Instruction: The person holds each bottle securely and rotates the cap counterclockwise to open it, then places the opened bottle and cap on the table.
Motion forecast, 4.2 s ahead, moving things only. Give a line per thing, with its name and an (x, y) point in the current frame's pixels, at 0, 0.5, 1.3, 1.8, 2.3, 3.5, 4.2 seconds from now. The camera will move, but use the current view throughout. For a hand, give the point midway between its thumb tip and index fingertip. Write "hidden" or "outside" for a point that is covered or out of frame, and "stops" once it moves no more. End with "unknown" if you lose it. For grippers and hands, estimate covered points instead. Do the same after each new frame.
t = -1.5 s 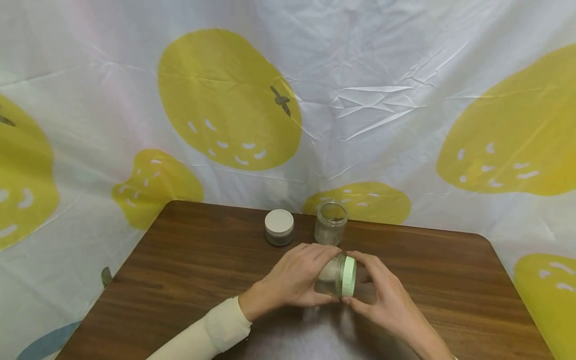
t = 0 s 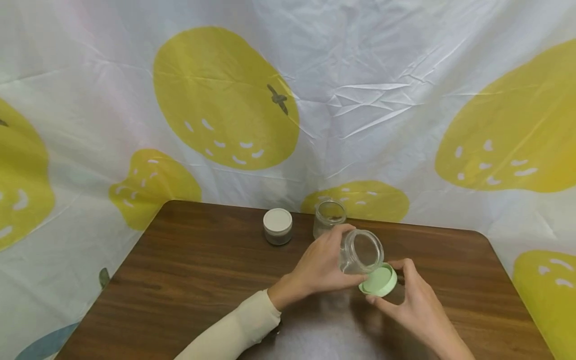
wide clear glass jar: (359, 252) (378, 241) (383, 232) (384, 231) (380, 231) stops
left hand: (360, 249) (379, 235) (383, 223) (384, 221) (381, 222) (381, 228) (381, 230)

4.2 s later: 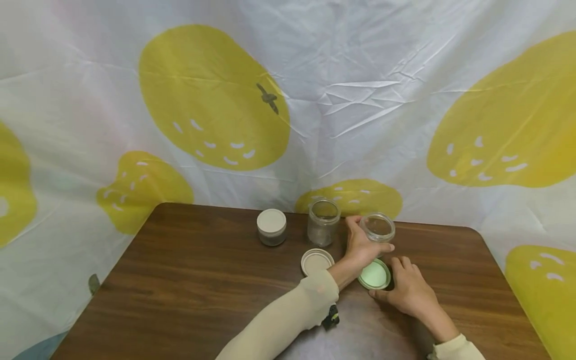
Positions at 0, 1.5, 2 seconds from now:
left hand: (376, 228) (377, 212) (342, 199)
right hand: (376, 272) (376, 265) (383, 254)

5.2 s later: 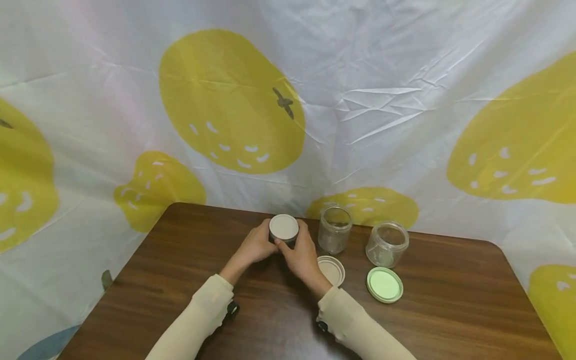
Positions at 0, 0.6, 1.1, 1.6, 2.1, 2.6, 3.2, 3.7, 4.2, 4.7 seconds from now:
short dark glass jar: (283, 239) (286, 239) (302, 250) (311, 262) (314, 269) (318, 273) stops
deep off-white lid: (284, 227) (293, 229) (314, 243) (324, 258) (328, 268) (331, 273) (331, 274) stops
left hand: (282, 231) (290, 230) (311, 242) (320, 254) (324, 262) (324, 265) (324, 267) (329, 269) stops
right hand: (290, 228) (297, 229) (317, 243) (328, 258) (340, 260) (333, 262) (332, 264) stops

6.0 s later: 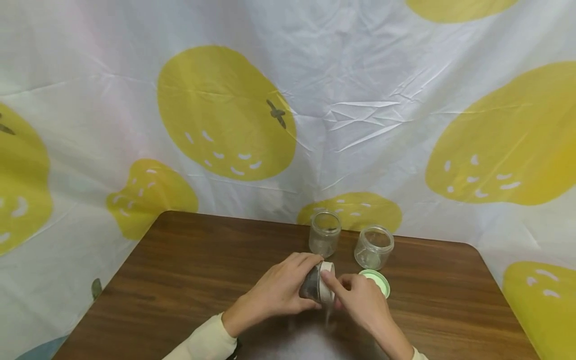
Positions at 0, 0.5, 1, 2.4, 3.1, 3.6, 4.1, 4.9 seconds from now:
short dark glass jar: (311, 282) (310, 281) (309, 281) (307, 278) (307, 277) (306, 276) (302, 273) (295, 263)
deep off-white lid: (328, 282) (325, 281) (325, 281) (323, 277) (325, 278) (325, 276) (325, 271) (329, 267)
left hand: (324, 277) (322, 276) (320, 276) (317, 273) (317, 272) (315, 270) (310, 267) (301, 258)
right hand: (330, 279) (324, 276) (324, 276) (320, 270) (322, 270) (323, 269) (321, 265) (328, 262)

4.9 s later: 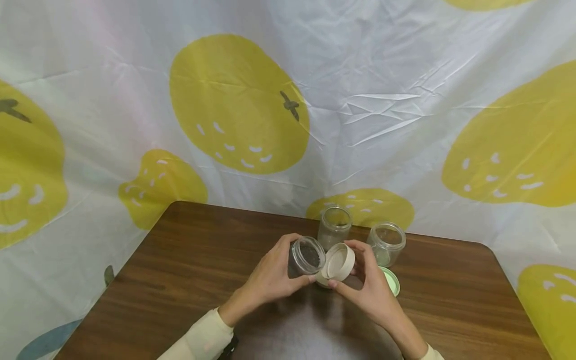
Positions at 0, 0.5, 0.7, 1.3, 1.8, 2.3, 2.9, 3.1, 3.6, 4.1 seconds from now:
short dark glass jar: (305, 258) (292, 247) (287, 240) (280, 226) (282, 222) (286, 224) (290, 225) stops
deep off-white lid: (339, 263) (326, 268) (317, 269) (297, 268) (285, 266) (277, 267) stops
left hand: (311, 253) (298, 243) (293, 237) (285, 219) (288, 215) (291, 217) (294, 218) (296, 219) stops
right hand: (338, 258) (329, 264) (321, 265) (302, 263) (292, 262) (285, 263) stops

